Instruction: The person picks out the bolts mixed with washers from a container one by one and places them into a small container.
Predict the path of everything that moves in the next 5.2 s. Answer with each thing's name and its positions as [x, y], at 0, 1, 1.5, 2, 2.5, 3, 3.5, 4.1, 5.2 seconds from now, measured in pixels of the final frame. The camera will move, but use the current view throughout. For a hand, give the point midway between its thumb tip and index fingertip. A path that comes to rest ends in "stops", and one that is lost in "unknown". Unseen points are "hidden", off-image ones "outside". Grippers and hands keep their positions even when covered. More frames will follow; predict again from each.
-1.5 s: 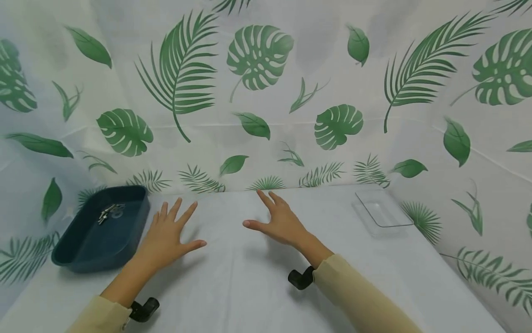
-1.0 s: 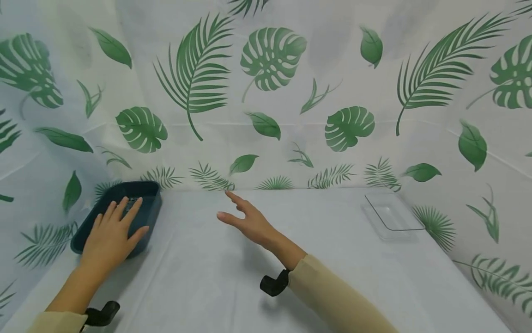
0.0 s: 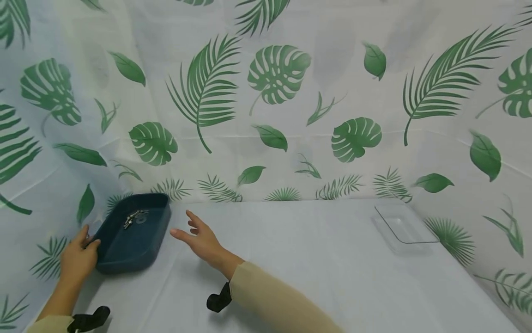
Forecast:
dark blue plastic tray: [135, 232] [134, 234] [143, 234] [155, 234] [174, 231] [196, 228] [207, 227] [227, 225] [265, 224]
left hand: [103, 229] [104, 238] [113, 239] [130, 238] [149, 231] [174, 226] [188, 226] [209, 226] [248, 225]
right hand: [189, 219] [163, 235] [173, 235] [187, 235] [207, 233] [229, 229] [241, 228] [262, 227] [301, 227]

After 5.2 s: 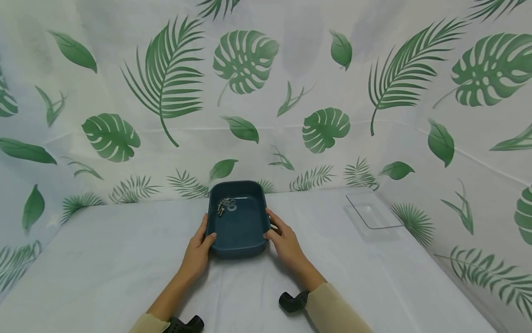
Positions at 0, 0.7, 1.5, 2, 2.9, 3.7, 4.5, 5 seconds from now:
dark blue plastic tray: [238, 219] [256, 216] stops
left hand: [220, 221] [239, 218] [240, 212] stops
right hand: [275, 220] [292, 216] [292, 217] [291, 206] [259, 197] [252, 205] stops

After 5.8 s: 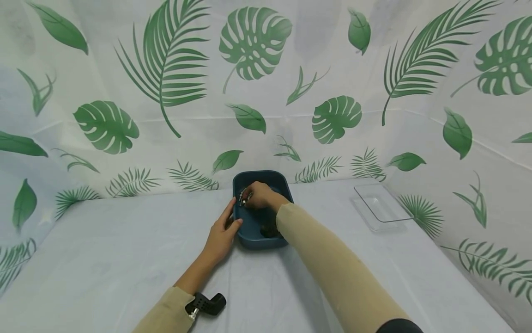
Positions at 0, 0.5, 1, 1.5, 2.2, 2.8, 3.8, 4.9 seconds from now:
small silver bolt: hidden [247, 198] [250, 193] [261, 188] [312, 186] [361, 190] [366, 201] [362, 205]
right hand: [254, 203] [256, 200] [259, 194] [269, 188] [320, 186] [368, 189] [373, 202] [373, 202]

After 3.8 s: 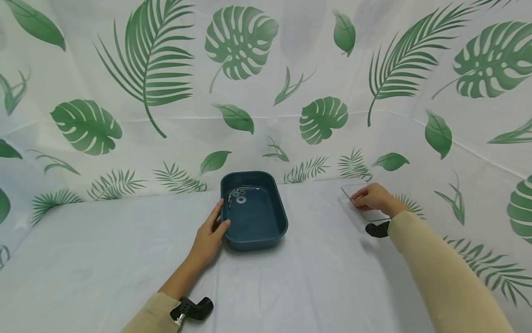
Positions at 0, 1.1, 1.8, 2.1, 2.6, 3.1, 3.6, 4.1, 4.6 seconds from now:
right hand: [360, 202] [360, 201] [340, 178] [308, 171] [267, 180] [249, 195] [241, 199] [239, 201] [248, 206]

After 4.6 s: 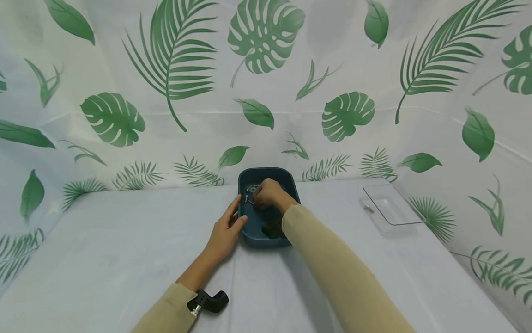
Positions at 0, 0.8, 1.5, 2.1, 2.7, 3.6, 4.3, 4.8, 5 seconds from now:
small silver bolt: hidden [257, 198] [263, 199] [265, 195] [301, 186] [376, 189] [381, 198] [375, 203] [373, 205]
right hand: [265, 204] [268, 202] [270, 199] [272, 193] [308, 185] [382, 185] [388, 198] [382, 203] [381, 203]

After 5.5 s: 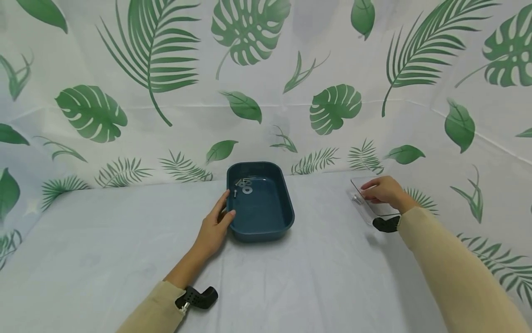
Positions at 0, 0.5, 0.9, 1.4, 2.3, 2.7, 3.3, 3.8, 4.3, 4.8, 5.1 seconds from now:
right hand: [370, 190] [345, 164] [305, 161] [271, 168] [246, 187] [246, 186] [244, 191] [241, 194] [241, 196] [242, 200] [241, 201]

